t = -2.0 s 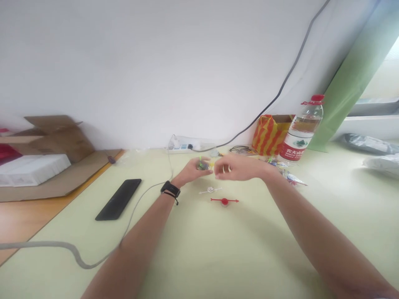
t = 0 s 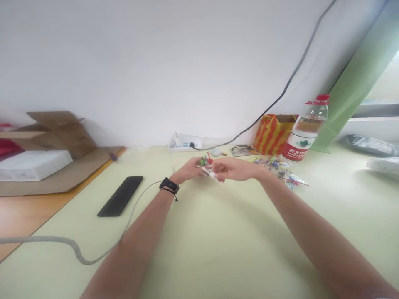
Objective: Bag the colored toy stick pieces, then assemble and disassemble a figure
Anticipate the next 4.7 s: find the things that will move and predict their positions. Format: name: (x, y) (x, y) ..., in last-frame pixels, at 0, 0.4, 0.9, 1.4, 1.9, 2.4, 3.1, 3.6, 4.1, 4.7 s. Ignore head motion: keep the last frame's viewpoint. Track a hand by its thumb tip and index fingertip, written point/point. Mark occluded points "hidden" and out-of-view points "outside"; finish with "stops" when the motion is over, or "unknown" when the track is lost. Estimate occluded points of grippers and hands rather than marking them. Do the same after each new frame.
clear plastic bag of colored toy sticks: (208, 165) (215, 170) (218, 170) (217, 167) (221, 162) (219, 175) (212, 165) (225, 198) (227, 200) (221, 155)
red toy stick: (210, 161) (218, 169) (219, 173) (217, 171) (220, 161) (217, 177) (214, 170) (230, 200) (230, 201) (216, 157)
white toy stick: (212, 174) hidden hidden hidden hidden (226, 184) (232, 194) (236, 201) (237, 201) hidden
blue toy stick: hidden hidden hidden (213, 175) (218, 167) (213, 180) (209, 170) (229, 196) hidden hidden
left hand: (214, 168)/(213, 164) (220, 176)/(222, 172) (221, 171)/(222, 164) (214, 157)/(211, 160) (205, 135)/(205, 125) (214, 164)/(218, 150) (216, 152)/(216, 140) (217, 152)/(219, 144) (209, 166)/(210, 164) (202, 136)/(206, 132)
right hand: (215, 177)/(217, 177) (229, 144)/(228, 145) (225, 156)/(223, 157) (226, 157)/(228, 159) (225, 153)/(228, 156) (222, 157)/(225, 160) (220, 157)/(220, 155) (228, 146)/(230, 152) (211, 192)/(207, 193) (230, 144)/(233, 145)

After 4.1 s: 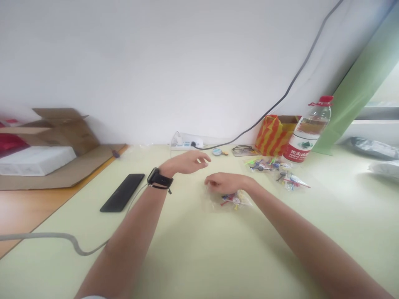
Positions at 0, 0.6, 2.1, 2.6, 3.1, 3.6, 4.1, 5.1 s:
clear plastic bag of colored toy sticks: (227, 199) (221, 154) (222, 171) (223, 172) (225, 172) (222, 171) (223, 172) (223, 167)
red toy stick: (229, 200) (217, 156) (225, 174) (226, 175) (228, 174) (227, 173) (228, 175) (225, 171)
left hand: (209, 165)/(211, 163) (203, 135)/(207, 131) (224, 182)/(222, 177) (224, 183)/(226, 177) (224, 182)/(220, 179) (226, 178)/(221, 175) (226, 179)/(225, 173) (226, 157)/(228, 161)
right hand: (211, 191)/(207, 191) (230, 143)/(234, 145) (223, 163)/(222, 162) (223, 165)/(221, 163) (223, 160)/(225, 163) (221, 153)/(228, 162) (226, 164)/(227, 163) (234, 163)/(231, 163)

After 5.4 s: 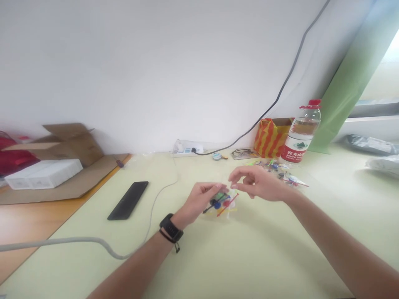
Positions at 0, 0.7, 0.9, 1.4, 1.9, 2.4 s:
clear plastic bag of colored toy sticks: (221, 202) (220, 206) (222, 207) (222, 209) (220, 208) (221, 213)
red toy stick: (227, 203) (223, 206) (226, 212) (226, 214) (223, 212) (224, 216)
blue toy stick: (217, 205) (216, 209) (218, 215) (219, 218) (216, 215) (217, 220)
left hand: (223, 184)/(229, 190) (214, 186)/(220, 187) (217, 188)/(219, 189) (214, 188)/(216, 187) (214, 189)/(213, 185) (219, 193)/(219, 192)
right hand: (234, 187)/(232, 185) (235, 187)/(234, 173) (230, 193)/(231, 197) (234, 189)/(230, 184) (233, 190)/(231, 187) (229, 192)/(227, 196)

